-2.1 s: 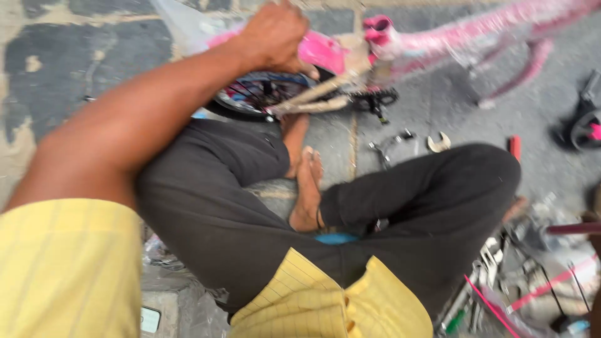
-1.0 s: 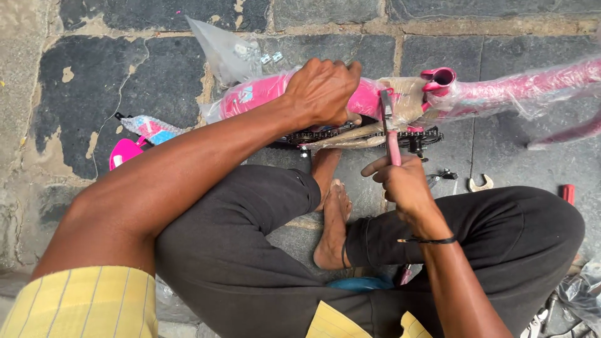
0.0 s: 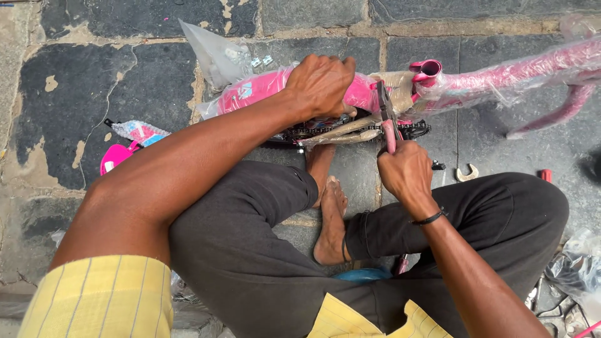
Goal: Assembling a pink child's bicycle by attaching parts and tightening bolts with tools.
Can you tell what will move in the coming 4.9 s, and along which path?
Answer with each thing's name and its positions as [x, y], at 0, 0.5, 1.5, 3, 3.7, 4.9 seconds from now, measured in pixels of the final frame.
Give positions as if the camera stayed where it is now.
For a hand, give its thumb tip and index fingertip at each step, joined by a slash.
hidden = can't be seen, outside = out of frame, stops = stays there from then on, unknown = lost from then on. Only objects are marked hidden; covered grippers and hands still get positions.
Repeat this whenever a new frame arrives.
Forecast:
pink-handled pliers: [388, 124] [381, 130] [381, 124] [433, 156] [380, 152] [381, 144]
pink plastic-wrapped bicycle mudguard: [293, 89] [293, 88] [289, 88] [308, 88] [331, 89] [342, 92]
right hand: [390, 155]/[391, 159] [379, 162]/[383, 169] [385, 157]/[390, 159] [445, 163]/[429, 177] [394, 167]/[373, 179] [400, 154]/[381, 162]

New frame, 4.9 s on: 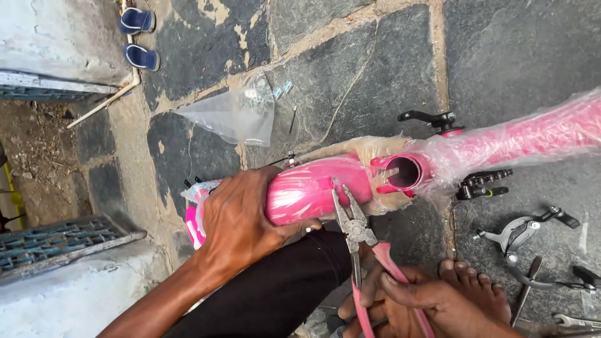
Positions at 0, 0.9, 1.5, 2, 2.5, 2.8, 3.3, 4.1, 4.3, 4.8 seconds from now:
pink-handled pliers: [367, 253] [467, 70] outside outside [387, 297] [346, 297] [344, 249] [340, 246] [344, 225] [399, 276]
pink plastic-wrapped bicycle mudguard: [286, 194] [276, 200] [255, 228] [269, 223] [286, 208] [285, 221] [293, 218] [297, 220] [298, 214] [295, 225]
left hand: [313, 225]/[278, 169] [300, 247]/[267, 185] [317, 256]/[282, 181] [317, 256]/[300, 180] [303, 228]/[280, 187] [314, 245]/[277, 189] [321, 240]/[281, 186] [318, 239]/[287, 194] [317, 227]/[280, 194] [325, 248]/[285, 197]
right hand: [392, 279]/[364, 285] [473, 116]/[508, 113] outside outside [418, 320]/[366, 308] outside/[343, 306] [348, 299]/[344, 255] [328, 290]/[336, 248] [338, 268]/[356, 242] [381, 333]/[382, 301]

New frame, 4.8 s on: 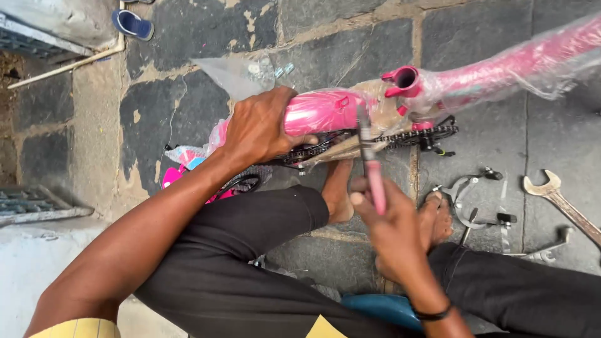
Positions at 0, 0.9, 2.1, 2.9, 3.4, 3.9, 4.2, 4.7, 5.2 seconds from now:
pink-handled pliers: [370, 160] [353, 141] [329, 143] [324, 144] [327, 132] [329, 122] [328, 115] [325, 117] [329, 125]
pink plastic-wrapped bicycle mudguard: [296, 115] [277, 113] [292, 115] [284, 114] stops
left hand: [316, 139]/[290, 95] [308, 139]/[282, 96] [295, 133]/[279, 98] [310, 137]/[296, 138] [348, 116]/[336, 146] [338, 109]/[347, 134] [335, 111]/[348, 139] [342, 104]/[337, 142] [337, 113]/[346, 148]
right hand: [353, 200]/[355, 186] [356, 172]/[367, 153] [329, 183]/[307, 197] [337, 175]/[323, 192] [324, 184]/[314, 187] [327, 170]/[308, 176] [325, 165]/[306, 168] [320, 173]/[311, 194] [326, 177]/[317, 186]

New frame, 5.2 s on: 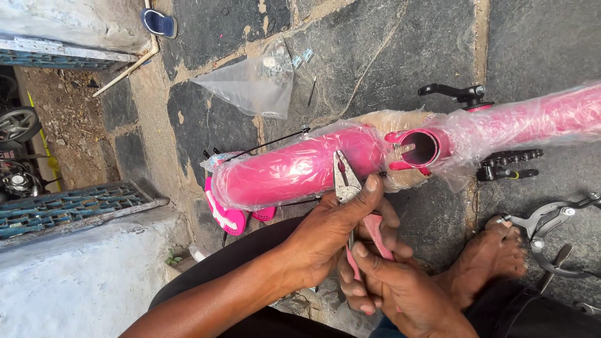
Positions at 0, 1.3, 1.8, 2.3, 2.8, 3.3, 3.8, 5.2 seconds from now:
pink-handled pliers: [357, 216] [372, 216] [600, 196] outside stops
pink plastic-wrapped bicycle mudguard: [299, 169] [299, 169] [265, 153] [269, 140] [267, 152] [270, 140] [276, 141] [292, 134]
left hand: [370, 182]/[386, 224] [394, 197]/[401, 228] [317, 188]/[299, 121] [298, 165]/[291, 120] [300, 180]/[292, 127] [307, 157]/[303, 126] [329, 175]/[297, 113] [376, 187]/[356, 95]
right hand: [361, 248]/[351, 256] [373, 254]/[351, 276] outside/[555, 237] [420, 235]/[442, 216] [340, 177]/[329, 119] [349, 145]/[352, 121] [398, 176]/[398, 162] [434, 174]/[445, 150]

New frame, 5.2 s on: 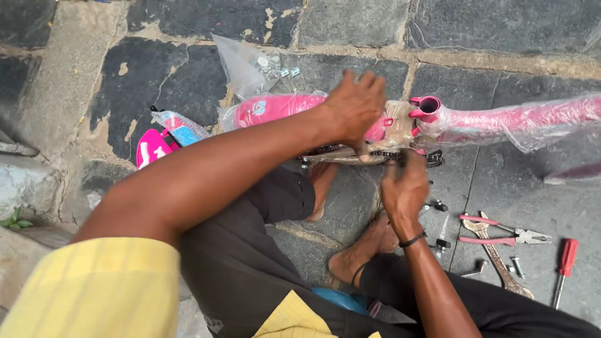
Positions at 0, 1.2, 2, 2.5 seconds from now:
pink plastic-wrapped bicycle mudguard: [310, 113] [312, 111] [341, 102] [327, 102]
left hand: [360, 161]/[368, 99] [347, 149]/[347, 93] [343, 141]/[351, 81] [343, 135]/[337, 89]
right hand: [393, 164]/[402, 150] [580, 307]/[596, 289] [406, 135]/[410, 142] [424, 140]/[426, 139]

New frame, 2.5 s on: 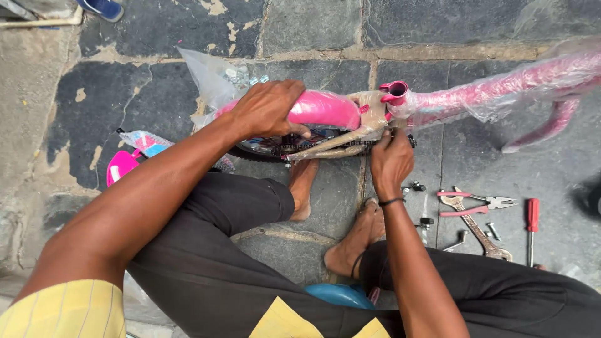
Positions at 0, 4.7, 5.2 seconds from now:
pink plastic-wrapped bicycle mudguard: [289, 107] [295, 149] [295, 149]
black and silver brake caliper: [416, 202] [431, 234] [412, 209]
left hand: [308, 137]/[297, 93] [241, 219]/[235, 197] [443, 281]/[448, 187]
right hand: [386, 134]/[389, 134] [407, 246]/[416, 254] [446, 249]/[449, 247]

